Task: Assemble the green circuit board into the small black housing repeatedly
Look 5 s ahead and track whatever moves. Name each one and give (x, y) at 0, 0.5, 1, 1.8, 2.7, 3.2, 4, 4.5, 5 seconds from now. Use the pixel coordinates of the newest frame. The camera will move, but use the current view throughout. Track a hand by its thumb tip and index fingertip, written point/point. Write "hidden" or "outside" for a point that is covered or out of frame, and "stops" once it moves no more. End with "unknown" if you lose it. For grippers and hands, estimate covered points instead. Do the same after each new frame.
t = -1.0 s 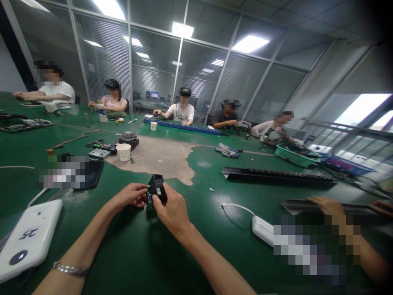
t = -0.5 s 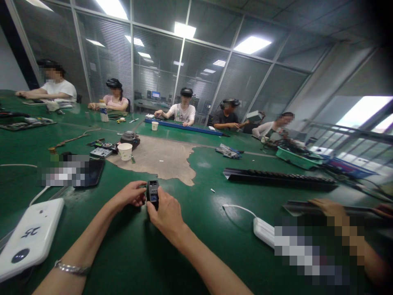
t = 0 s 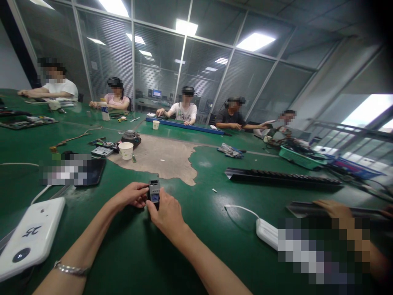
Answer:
small black housing: (155, 193) (157, 187) (189, 193) (190, 192) (153, 193) (155, 193) (178, 188) (180, 194) (180, 194)
left hand: (152, 188)/(153, 190) (150, 182)/(151, 188) (154, 189)/(154, 190) (154, 189)/(155, 189) (150, 186)/(149, 183) (153, 187)/(155, 187) stops
right hand: (150, 201)/(161, 189) (154, 194)/(161, 186) (190, 198)/(190, 193) (189, 199)/(192, 188) (151, 201)/(159, 190) (149, 201)/(162, 187) (177, 194)/(181, 188) (178, 201)/(186, 189) (180, 202)/(187, 188)

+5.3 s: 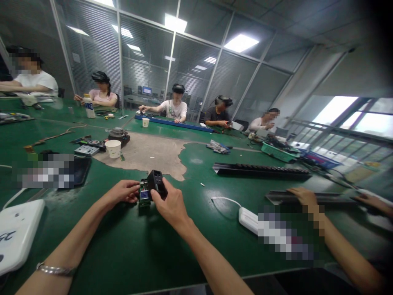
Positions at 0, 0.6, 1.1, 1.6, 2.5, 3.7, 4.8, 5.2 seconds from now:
small black housing: (157, 184) (143, 186) (144, 188) (145, 190) (162, 180) (173, 188) (146, 182) (143, 190)
left hand: (143, 187)/(145, 185) (141, 185)/(143, 183) (139, 179)/(140, 183) (142, 184)/(142, 186) (143, 184)/(144, 187) (143, 186)/(145, 186) (140, 184)/(143, 182) (141, 181)/(142, 182)
right hand: (156, 190)/(160, 182) (139, 195)/(150, 184) (140, 197)/(151, 182) (141, 198)/(152, 191) (160, 186)/(166, 183) (170, 196)/(180, 181) (142, 189)/(153, 178) (139, 202)/(154, 183)

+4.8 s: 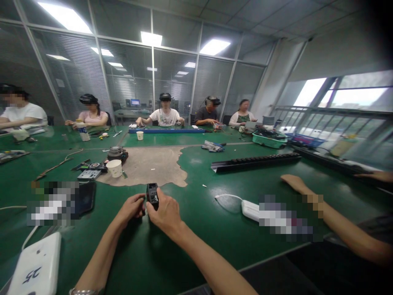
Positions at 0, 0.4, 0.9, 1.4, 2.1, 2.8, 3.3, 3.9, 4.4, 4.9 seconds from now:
small black housing: (153, 196) (151, 204) (154, 196) (171, 198) (164, 193) (152, 204) (154, 203) (157, 195) (171, 198) (173, 198)
right hand: (151, 204)/(158, 191) (149, 216)/(160, 196) (153, 205)/(160, 187) (171, 205)/(176, 190) (164, 203)/(168, 186) (151, 216)/(158, 195) (152, 214)/(156, 196) (157, 204)/(161, 187) (172, 205)/(174, 191) (173, 207)/(178, 188)

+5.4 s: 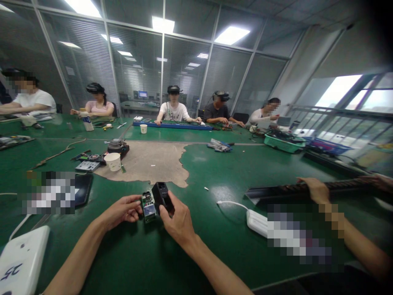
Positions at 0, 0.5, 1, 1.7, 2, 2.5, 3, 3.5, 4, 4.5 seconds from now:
small black housing: (163, 197) (147, 201) (148, 205) (157, 198) (169, 201) (172, 203) (164, 200) (149, 204) (149, 208) (148, 208)
left hand: (142, 204)/(145, 196) (141, 203)/(144, 193) (144, 200)/(143, 191) (143, 200)/(146, 194) (145, 204)/(145, 194) (147, 205)/(146, 196) (147, 204)/(147, 197) (143, 200)/(146, 193) (145, 201)/(146, 195) (142, 196)/(146, 203)
right hand: (164, 207)/(168, 190) (145, 214)/(152, 195) (142, 221)/(151, 198) (158, 205)/(160, 190) (171, 208)/(174, 192) (170, 214)/(176, 194) (165, 211)/(168, 193) (146, 217)/(153, 197) (144, 223)/(154, 200) (145, 217)/(152, 198)

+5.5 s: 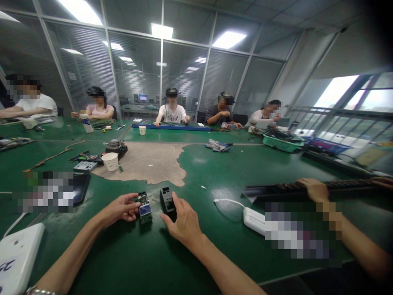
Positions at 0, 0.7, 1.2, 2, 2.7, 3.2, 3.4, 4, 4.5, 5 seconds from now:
small black housing: (168, 202) (144, 199) (142, 204) (140, 200) (162, 202) (163, 202) (156, 196) (139, 200) (140, 205) (140, 199)
left hand: (141, 203)/(141, 194) (139, 204)/(144, 195) (135, 203)/(138, 190) (135, 193)/(140, 192) (139, 201)/(142, 194) (140, 201)/(142, 195) (140, 201)/(142, 196) (136, 198)/(140, 193) (139, 198)/(142, 196) (135, 192)/(139, 196)
right hand: (165, 215)/(174, 192) (142, 211)/(148, 191) (139, 219)/(145, 197) (137, 210)/(145, 191) (163, 212)/(168, 194) (164, 210)/(167, 194) (157, 205)/(160, 189) (137, 210)/(143, 196) (134, 216)/(144, 200) (135, 208)/(145, 190)

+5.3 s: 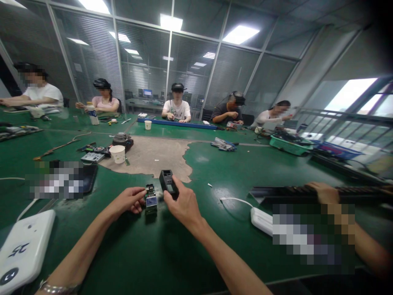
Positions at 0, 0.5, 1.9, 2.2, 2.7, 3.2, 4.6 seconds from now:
small black housing: (169, 184) (179, 197) (149, 199) (150, 198) (156, 187) (177, 197) (152, 193)
right hand: (168, 192)/(173, 175) (176, 208)/(184, 188) (144, 212)/(154, 190) (144, 209)/(155, 187) (154, 196)/(161, 179) (176, 205)/(182, 187) (148, 203)/(156, 187)

